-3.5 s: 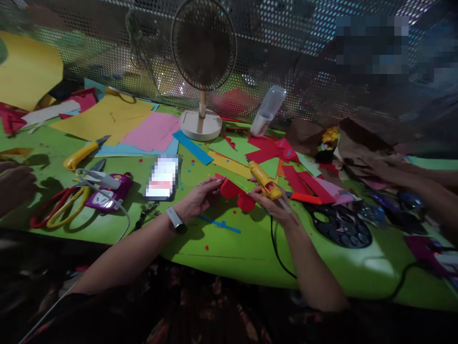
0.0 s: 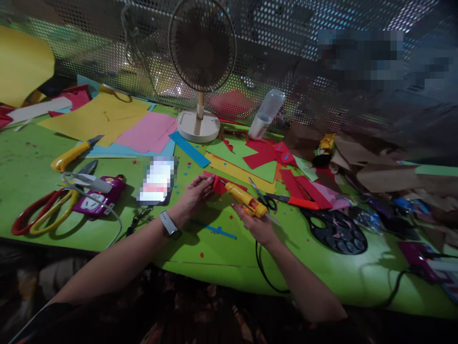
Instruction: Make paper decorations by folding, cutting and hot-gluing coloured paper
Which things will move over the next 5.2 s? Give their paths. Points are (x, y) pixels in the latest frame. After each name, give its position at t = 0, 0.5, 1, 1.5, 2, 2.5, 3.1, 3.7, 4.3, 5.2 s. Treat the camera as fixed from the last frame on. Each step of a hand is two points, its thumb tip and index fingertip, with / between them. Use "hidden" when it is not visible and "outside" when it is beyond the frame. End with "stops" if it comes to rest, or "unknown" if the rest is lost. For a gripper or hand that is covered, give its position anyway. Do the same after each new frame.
yellow hot glue gun: (250, 200) (254, 200) (262, 201) (258, 204) (261, 200) (259, 200) (247, 206) (243, 213) (247, 204) (243, 204)

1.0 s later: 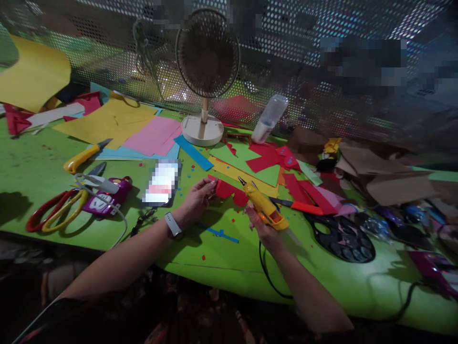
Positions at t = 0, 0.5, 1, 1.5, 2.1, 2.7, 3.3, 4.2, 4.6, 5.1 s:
yellow hot glue gun: (264, 204) (261, 207) (263, 204) (261, 204) (249, 209) (245, 216) (249, 207) (246, 207) stops
right hand: (246, 209)/(248, 211) (245, 209)/(248, 210) (246, 207)/(250, 209) (244, 208)/(249, 208) (238, 214)/(241, 213) (233, 221)/(235, 218) (238, 211)/(242, 212) (236, 211)/(243, 216) stops

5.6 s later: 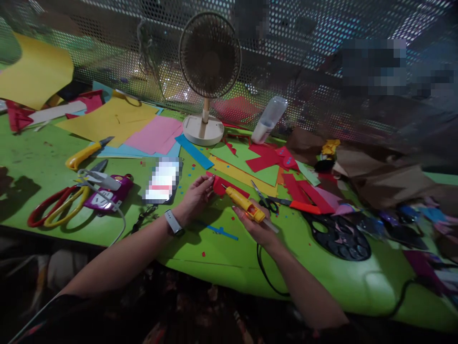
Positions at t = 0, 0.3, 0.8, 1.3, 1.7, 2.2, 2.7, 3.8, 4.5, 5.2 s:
yellow hot glue gun: (244, 203) (244, 203) (243, 204) (243, 204) (244, 204) (244, 207) (243, 206) (242, 205) (241, 206) (238, 221)
left hand: (214, 179)/(210, 179) (214, 178)/(210, 179) (214, 179)/(211, 179) (214, 179)/(211, 178) (215, 178)/(211, 178) (211, 175)/(208, 176) (211, 176)/(208, 177) (212, 176)/(208, 176) (211, 176)/(208, 176) (205, 170)/(203, 172)
right hand: (235, 210)/(239, 214) (235, 210)/(238, 213) (235, 211)/(240, 215) (234, 210)/(242, 216) (234, 211)/(241, 216) (235, 211)/(244, 217) (234, 211)/(244, 218) (233, 212)/(244, 218) (233, 212)/(242, 218) (238, 227)/(239, 218)

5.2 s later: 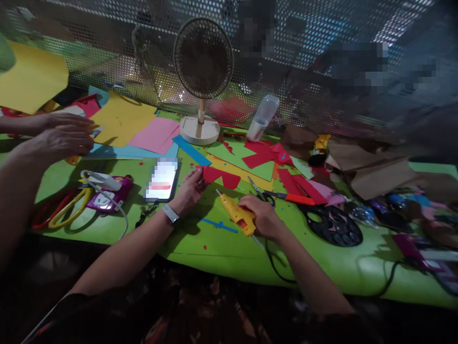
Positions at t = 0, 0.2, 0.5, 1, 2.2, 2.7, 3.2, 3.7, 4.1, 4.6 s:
yellow hot glue gun: (236, 211) (268, 208) (292, 222) (290, 224) stops
red scalloped paper cutout: (220, 177) (221, 178) (224, 180) (224, 183) (223, 182) (222, 183) (225, 189) (221, 186) stops
thin blue paper strip: (218, 225) (218, 225) (218, 225) (218, 225) (218, 225) (218, 225) (218, 225) (218, 225) (230, 204) (227, 207)
left hand: (204, 168)/(201, 170) (204, 168)/(202, 170) (208, 170)/(205, 172) (208, 172)/(205, 174) (208, 172)/(205, 174) (207, 171)/(205, 173) (211, 178)/(211, 176) (204, 174)/(200, 162) (229, 192)/(230, 180) (234, 245)/(233, 211)
right hand: (237, 220)/(238, 211) (264, 218)/(269, 207) (288, 227)/(292, 216) (304, 234)/(298, 218) (230, 227)/(227, 224) (264, 208)/(263, 199) (254, 173)/(250, 174) (231, 232)/(233, 224) (240, 213)/(236, 214) (286, 200)/(283, 200)

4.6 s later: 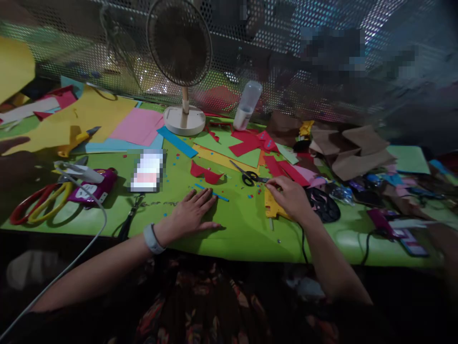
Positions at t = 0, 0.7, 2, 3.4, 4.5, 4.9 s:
black-handled scissors: (245, 175) (245, 175) (234, 215) stops
thin blue paper strip: (213, 194) (208, 197) (204, 196) hidden (204, 198) (204, 198)
left hand: (219, 228)/(219, 198) (226, 231)/(220, 196) (225, 223)/(210, 194) unknown
right hand: (268, 184)/(266, 184) (249, 181)/(253, 180) (230, 212)/(236, 224) (227, 212)/(233, 221) (224, 215)/(232, 222) (223, 216)/(232, 223)

